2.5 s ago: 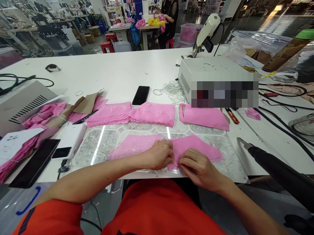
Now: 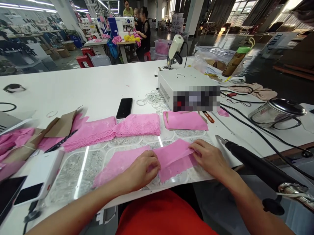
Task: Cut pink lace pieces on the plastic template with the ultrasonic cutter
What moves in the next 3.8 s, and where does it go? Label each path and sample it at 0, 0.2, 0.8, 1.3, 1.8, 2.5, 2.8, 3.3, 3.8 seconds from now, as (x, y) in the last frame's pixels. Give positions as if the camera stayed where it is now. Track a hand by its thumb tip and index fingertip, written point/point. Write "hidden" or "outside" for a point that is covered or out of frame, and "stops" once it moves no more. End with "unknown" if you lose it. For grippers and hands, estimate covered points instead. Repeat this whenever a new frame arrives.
pink fabric piece: (174, 153) (173, 160) (138, 171) (134, 168) (134, 166) (132, 167) (135, 165) (124, 161) (124, 161)
left hand: (158, 168)/(158, 175) (159, 164)/(158, 170) (126, 160)/(127, 167) (120, 161)/(123, 165) (111, 164)/(119, 154) (92, 182)/(107, 181) (110, 181)/(121, 171) (151, 172)/(160, 164) (163, 164)/(174, 157)
right hand: (196, 149)/(189, 149) (183, 144)/(175, 144) (141, 153)/(135, 154) (145, 159)/(148, 163) (141, 151)/(141, 153) (150, 164)/(146, 165) (152, 163)/(147, 164) (197, 147)/(192, 146) (209, 152)/(203, 146)

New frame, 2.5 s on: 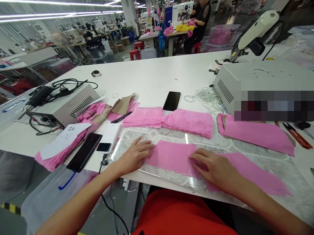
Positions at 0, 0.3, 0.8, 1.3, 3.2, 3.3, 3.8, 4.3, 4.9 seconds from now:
pink fabric piece: (171, 157) (175, 156) (168, 150) stops
left hand: (141, 155)/(151, 159) (155, 161)/(166, 156) (199, 171)/(209, 167) (212, 167)/(231, 166) (258, 191)/(277, 182) (260, 192)/(278, 183) (262, 193)/(274, 183) (263, 193)/(276, 184) (266, 195)/(275, 184)
right hand: (196, 161)/(189, 161) (197, 162)/(190, 160) (273, 169)/(262, 164) (295, 182)/(283, 171) unknown

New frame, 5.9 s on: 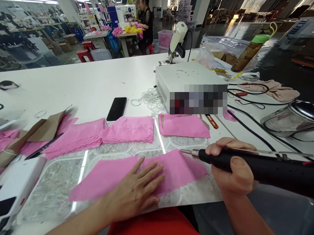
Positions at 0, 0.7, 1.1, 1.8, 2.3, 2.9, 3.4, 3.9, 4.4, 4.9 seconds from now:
black handheld ultrasonic cutter: (255, 166) (234, 160) (206, 161) (175, 164) (176, 163) (190, 211) (189, 215) (181, 217) (173, 219) (169, 218)
left hand: (158, 199)/(166, 176) (143, 201)/(149, 178) (143, 211)/(147, 185) (143, 216)/(148, 192) (142, 217)/(147, 195) (134, 221)/(145, 209) (135, 219)/(143, 213) (119, 209)/(129, 192) (122, 216)/(131, 193) (123, 220)/(132, 194)
right hand: (231, 157)/(230, 149) (215, 152)/(217, 148) (207, 158)/(204, 152) (162, 158)/(161, 151) (164, 159)/(164, 152) (183, 211)/(174, 193) (180, 215)/(174, 201) (179, 218)/(169, 197) (166, 220)/(158, 200) (163, 218)/(155, 199)

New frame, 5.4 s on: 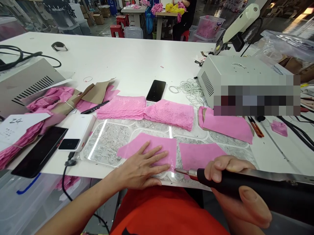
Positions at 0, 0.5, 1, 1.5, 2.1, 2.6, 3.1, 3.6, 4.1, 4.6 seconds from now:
black handheld ultrasonic cutter: (258, 187) (261, 188) (198, 165) (150, 160) (139, 160) (134, 161) (145, 156) (126, 157) (122, 158) (173, 127)
left hand: (161, 185)/(170, 167) (159, 185)/(169, 165) (116, 155)/(128, 150) (112, 154)/(130, 150) (116, 154)/(132, 149) (116, 153)/(132, 149) (112, 153)/(127, 151) (114, 152)/(127, 152) (113, 153)/(127, 153) (124, 157)/(133, 150)
right hand: (244, 185)/(231, 171) (242, 182)/(230, 170) (206, 161)/(200, 151) (145, 159)/(146, 144) (132, 159)/(132, 147) (127, 159)/(127, 149) (138, 157)/(138, 145) (120, 155)/(119, 144) (113, 156)/(115, 149) (160, 123)/(160, 117)

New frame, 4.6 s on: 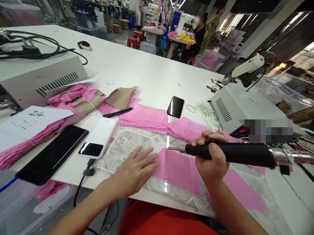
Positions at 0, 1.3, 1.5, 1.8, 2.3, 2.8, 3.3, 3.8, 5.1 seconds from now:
black handheld ultrasonic cutter: (231, 153) (306, 181) (305, 180) (302, 178) (296, 176) (297, 177) (287, 175) (247, 157) (219, 154)
left hand: (151, 171)/(160, 165) (194, 188)/(201, 177) (194, 187)/(202, 177) (194, 188)/(202, 178) (196, 189)/(202, 179) (197, 189)/(203, 179) (201, 196)/(205, 179) (153, 173)/(163, 166) (140, 182)/(150, 174)
right hand: (210, 145)/(211, 139) (274, 167)/(272, 159) (273, 167)/(270, 159) (269, 165)/(266, 158) (263, 164)/(264, 159) (261, 164)/(263, 160) (265, 166)/(265, 161) (221, 147)/(222, 142) (196, 146)/(198, 144)

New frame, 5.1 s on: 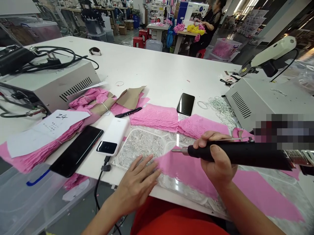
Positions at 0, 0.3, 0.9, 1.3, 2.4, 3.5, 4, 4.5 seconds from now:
black handheld ultrasonic cutter: (238, 153) (234, 154) (225, 158) (212, 161) (291, 165) (311, 170) (307, 168) outside
left hand: (152, 178)/(162, 172) (150, 179)/(162, 172) (147, 182)/(160, 174) (146, 182)/(159, 174) (155, 176)/(166, 167) (151, 174)/(166, 166) stops
right hand: (211, 145)/(212, 142) (209, 146)/(211, 143) (202, 151)/(204, 147) (190, 155)/(189, 150) (251, 152)/(254, 148) (271, 156)/(272, 153) (267, 155)/(264, 153) (301, 169)/(298, 164)

